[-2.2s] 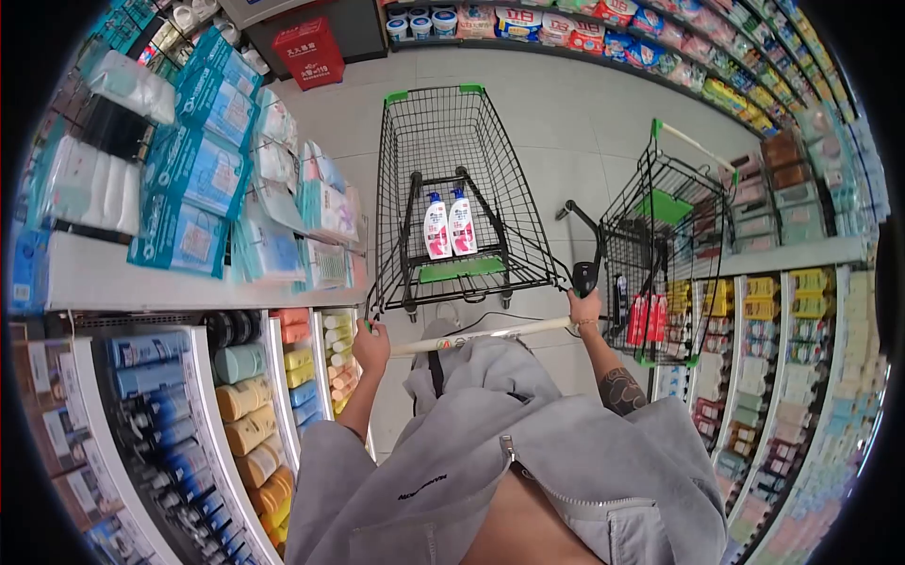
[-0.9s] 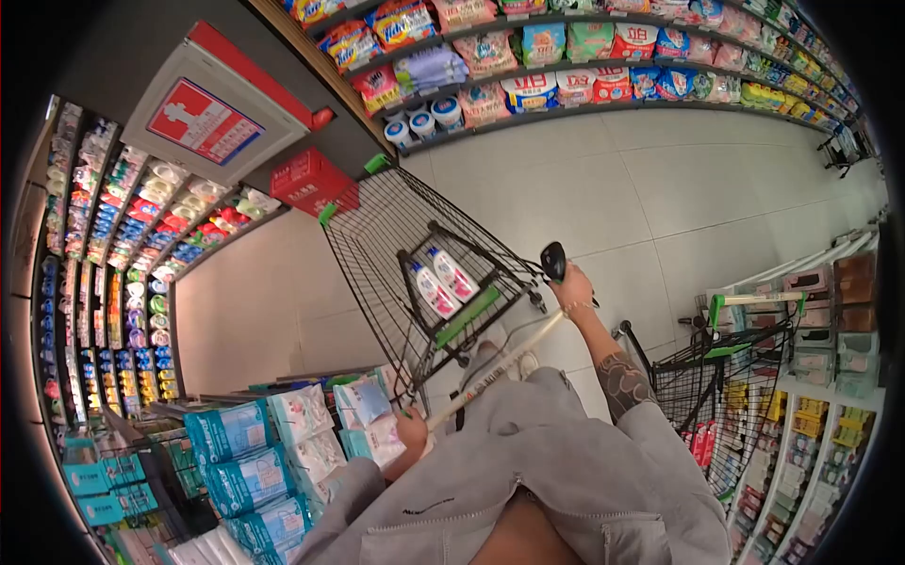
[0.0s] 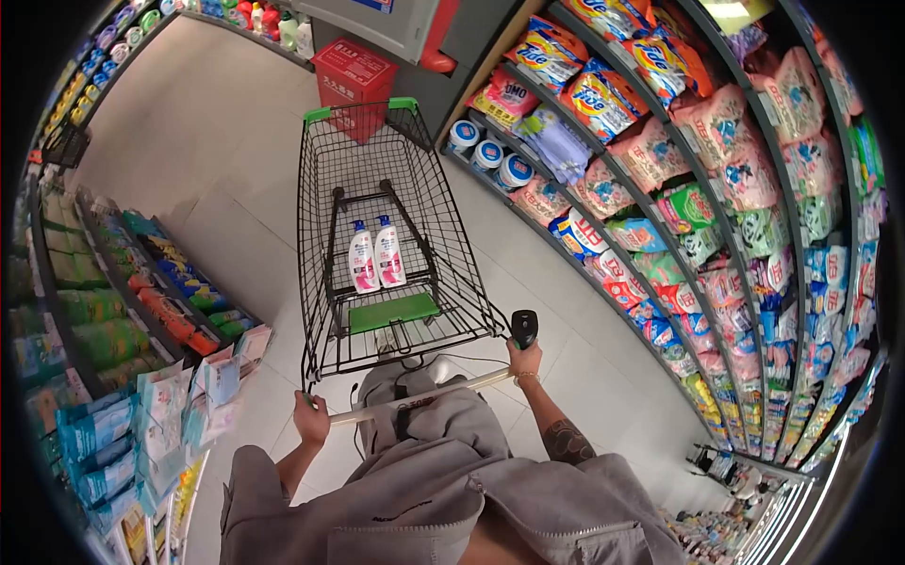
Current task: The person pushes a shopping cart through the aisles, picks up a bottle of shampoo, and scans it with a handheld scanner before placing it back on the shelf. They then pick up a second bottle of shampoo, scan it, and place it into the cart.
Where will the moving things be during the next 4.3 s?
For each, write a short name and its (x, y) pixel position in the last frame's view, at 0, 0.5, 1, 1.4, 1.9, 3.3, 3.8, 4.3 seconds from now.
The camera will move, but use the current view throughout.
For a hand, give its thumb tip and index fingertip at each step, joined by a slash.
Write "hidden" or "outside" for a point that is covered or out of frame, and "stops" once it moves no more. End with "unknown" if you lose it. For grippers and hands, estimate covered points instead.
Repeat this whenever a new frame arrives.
black wire shopping cart with green trim: (382, 254) (420, 242) (457, 240) (478, 245) (503, 280) (403, 469) (346, 508) (312, 541)
black handheld barcode scanner: (525, 328) (557, 279) (580, 253) (588, 232) (574, 203) (367, 342) (292, 416) (255, 469)
left hand: (315, 397)/(310, 399) (373, 392)/(370, 398) (433, 393)/(432, 399) (494, 395)/(495, 400) (572, 385)/(573, 388) (517, 458)/(518, 452) (467, 496)/(468, 491) (424, 533)/(425, 528)
right hand: (509, 340)/(520, 341) (546, 293)/(556, 293) (574, 266)/(581, 264) (587, 246)/(591, 240) (582, 217)/(582, 206) (387, 351)/(374, 329) (310, 422)/(296, 404) (271, 474)/(261, 459)

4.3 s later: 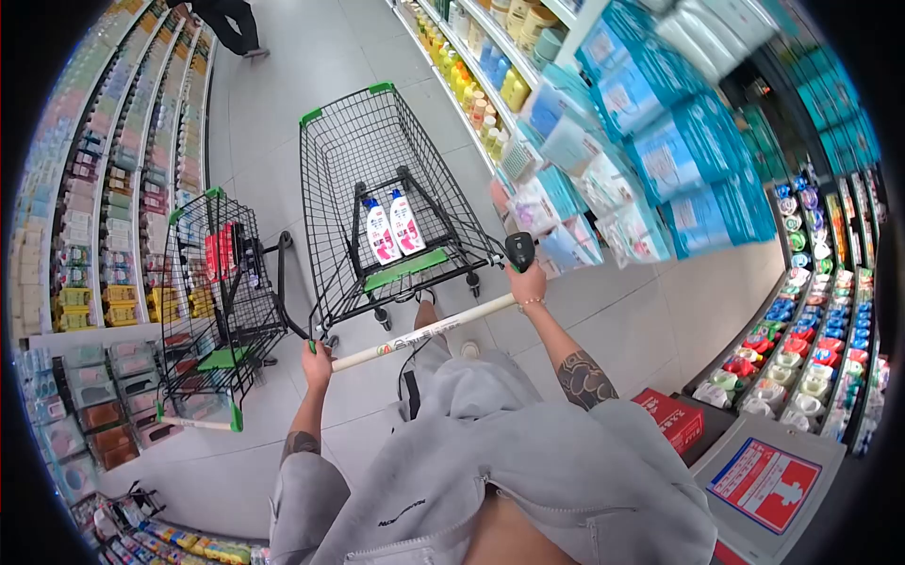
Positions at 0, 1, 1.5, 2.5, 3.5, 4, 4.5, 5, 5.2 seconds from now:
black wire shopping cart with green trim: (393, 219) (351, 83) (352, 40) outside outside outside outside stops
black handheld barcode scanner: (520, 250) (463, 94) (443, 39) outside outside outside outside outside outside
left hand: (317, 341)/(321, 345) (285, 165)/(289, 171) (292, 110)/(295, 116) (285, 33)/(287, 37) outside outside outside outside outside
right hand: (508, 264)/(523, 264) (451, 103)/(468, 107) (433, 45)/(447, 46) outside outside outside outside outside outside

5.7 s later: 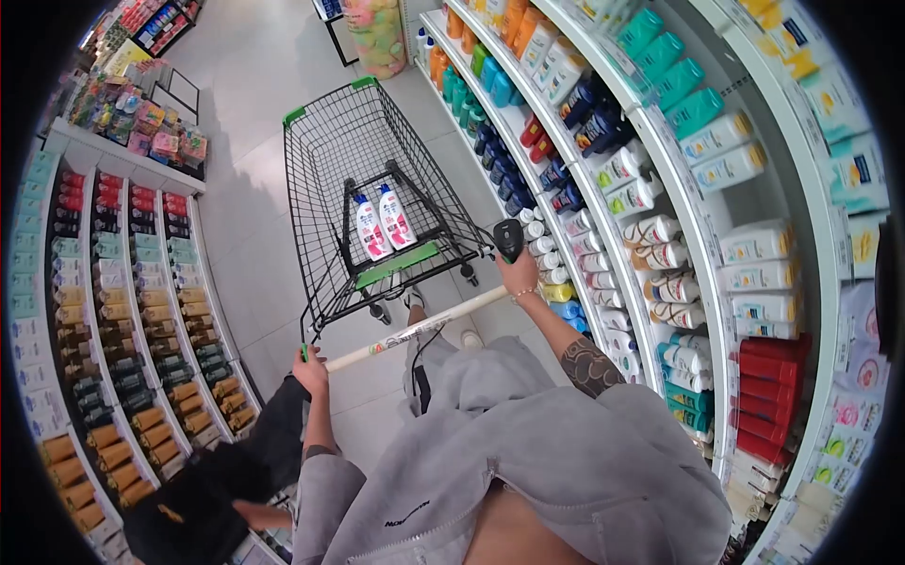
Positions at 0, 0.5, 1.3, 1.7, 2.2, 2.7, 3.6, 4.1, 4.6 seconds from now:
black wire shopping cart with green trim: (382, 216) (330, 142) (312, 83) (308, 71) (295, 79) (303, 78) (329, 92) (330, 94) (326, 103)
black handheld barcode scanner: (508, 239) (444, 180) (453, 92) (450, 98) (414, 43) (352, 27) (348, 41) (347, 36) outside
white and pink shampoo bottle with blue pump: (394, 220) (394, 220) (394, 220) (394, 220) (394, 220) (394, 220) (340, 129) (331, 101) (295, 27)
left hand: (309, 346)/(312, 347) (244, 244)/(235, 240) (316, 162)/(317, 179) (312, 142)/(294, 139) (317, 87)/(310, 87) (325, 113)/(316, 115) (342, 121)/(331, 112) (333, 85)/(317, 92) (275, 7)/(287, 17)
right hand: (497, 254)/(513, 251) (432, 194)/(450, 189) (446, 101)/(455, 107) (446, 106)/(456, 107) (407, 48)/(418, 51) (362, 27)/(354, 22) (358, 37)/(348, 35) (357, 33)/(348, 30) outside

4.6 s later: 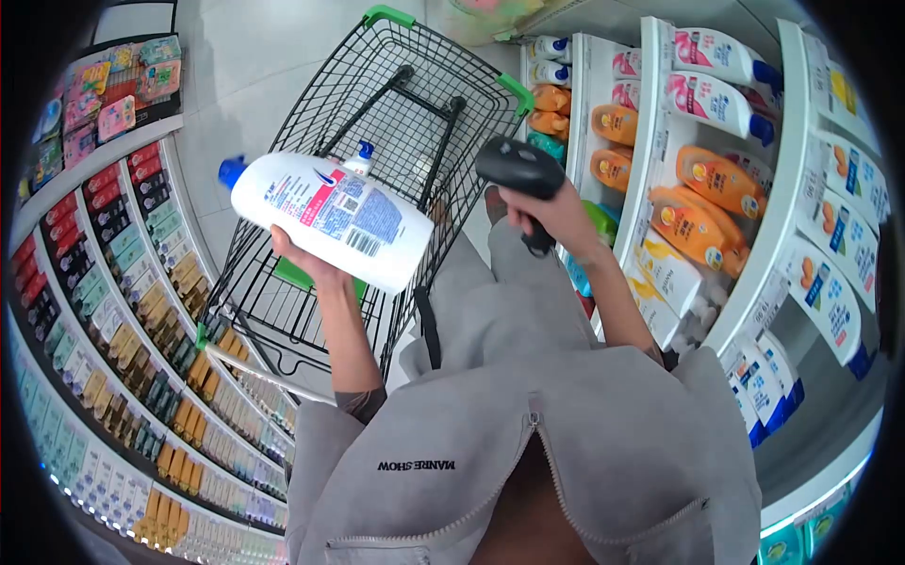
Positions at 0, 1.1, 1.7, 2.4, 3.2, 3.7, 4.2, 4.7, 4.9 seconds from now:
black handheld barcode scanner: (520, 172) (571, 253) (580, 257) (573, 260) (563, 229) (540, 248) (541, 224) (530, 192) (575, 179)
white and pink shampoo bottle with blue pump: (332, 219) (585, 80) (600, 50) (630, 64) (615, 58) stops
white and pink shampoo bottle with blue pump: (356, 164) (356, 164) (356, 164) (356, 164) (356, 164) (348, 183) (357, 181) (387, 168) (432, 143)
left hand: (271, 230)/(305, 173) (603, 69)/(565, 48) (615, 60)/(584, 30) (630, 73)/(638, 48) (403, 114)/(386, 101) (361, 189)/(339, 166) (364, 181)/(343, 166) (380, 176)/(367, 147) (455, 149)/(423, 119)
right hand: (506, 203)/(506, 193) (565, 270)/(575, 265) (573, 270)/(581, 266) (568, 276)/(579, 265) (560, 250)/(572, 239) (544, 268)/(554, 251) (540, 246)/(550, 234) (532, 221)/(534, 219) (564, 197)/(562, 199)

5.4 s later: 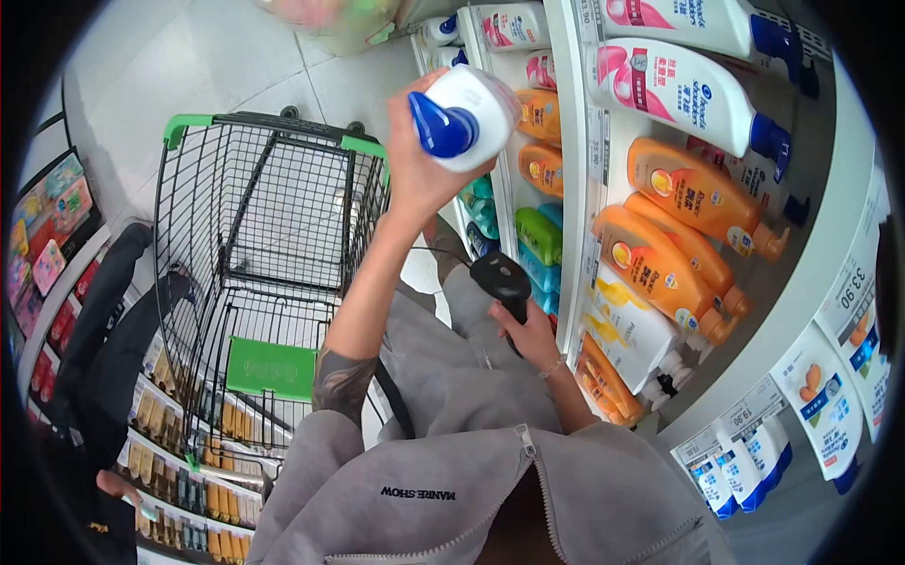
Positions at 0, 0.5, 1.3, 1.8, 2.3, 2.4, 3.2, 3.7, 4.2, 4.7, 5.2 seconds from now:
black wire shopping cart with green trim: (271, 275) (271, 275) (271, 275) (271, 275) (271, 275) (271, 275) (277, 304) (263, 313) (216, 308) (137, 289) (82, 225)
black handheld barcode scanner: (502, 281) (506, 284) (493, 283) (492, 280) (489, 275) (484, 274) (383, 323) (363, 341) (253, 304) (144, 319) (114, 322)
white and pink shampoo bottle with blue pump: (464, 117) (511, 72) (533, 85) (539, 77) (527, 79) stops
left hand: (496, 145)/(440, 82) (529, 89)/(494, 45) (530, 100)/(522, 55) (528, 95)/(532, 52) (535, 103)/(521, 68) (514, 143)/(501, 119) (316, 486)/(319, 477) (316, 491)/(318, 482) (274, 493)/(276, 484) (203, 459)/(202, 460) (176, 393)/(158, 369)
right hand: (497, 308)/(502, 304) (498, 307)/(501, 307) (489, 307)/(493, 304) (488, 303)/(491, 301) (480, 293)/(485, 292) (471, 287)/(479, 286) (371, 335)/(369, 323) (346, 339)/(354, 342) (242, 310)/(246, 304) (161, 344)/(154, 316) (127, 345)/(133, 328)

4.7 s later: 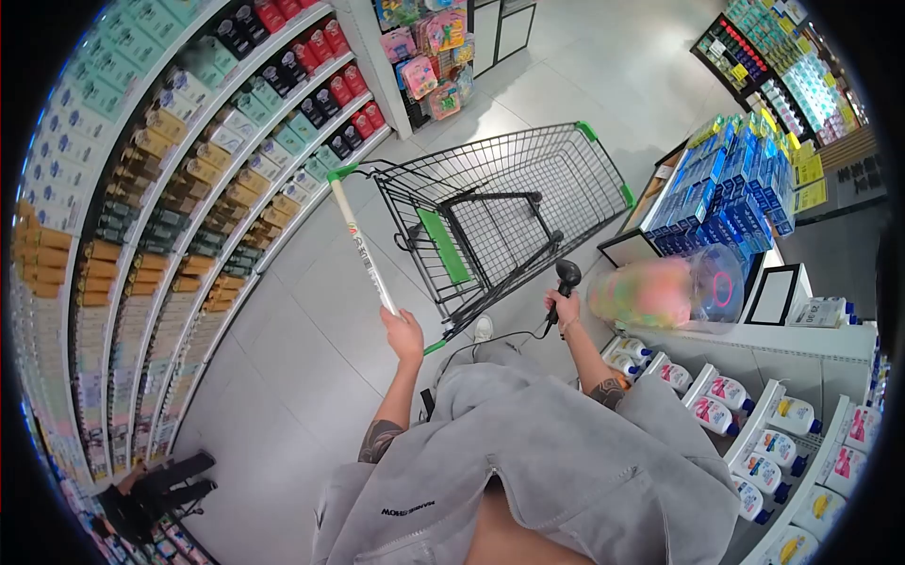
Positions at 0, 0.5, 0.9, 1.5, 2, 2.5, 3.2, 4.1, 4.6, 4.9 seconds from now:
black wire shopping cart with green trim: (481, 226) (515, 168) (539, 130) (553, 114) (560, 99) (570, 96) (571, 121) (522, 183) (503, 238) (488, 287)
black handheld barcode scanner: (566, 280) (578, 263) (632, 239) (678, 176) (673, 125) (660, 119) (605, 147) (443, 205) (373, 240) (352, 276)
left hand: (403, 310)/(385, 305) (521, 303)/(514, 280) (461, 151)/(458, 131) (511, 134)/(502, 111) (518, 96)/(514, 78) (505, 68)/(501, 63) (494, 42)/(496, 41) (464, 62)/(463, 63) (484, 96)/(485, 95) (504, 145)/(507, 144)
right hand: (549, 291)/(557, 283) (562, 269)/(565, 273) (612, 239)/(619, 244) (664, 175)/(676, 184) (660, 119)/(678, 136) (649, 115)/(663, 129) (591, 139)/(602, 154) (431, 190)/(430, 208) (373, 221)/(364, 236) (356, 257)/(344, 270)

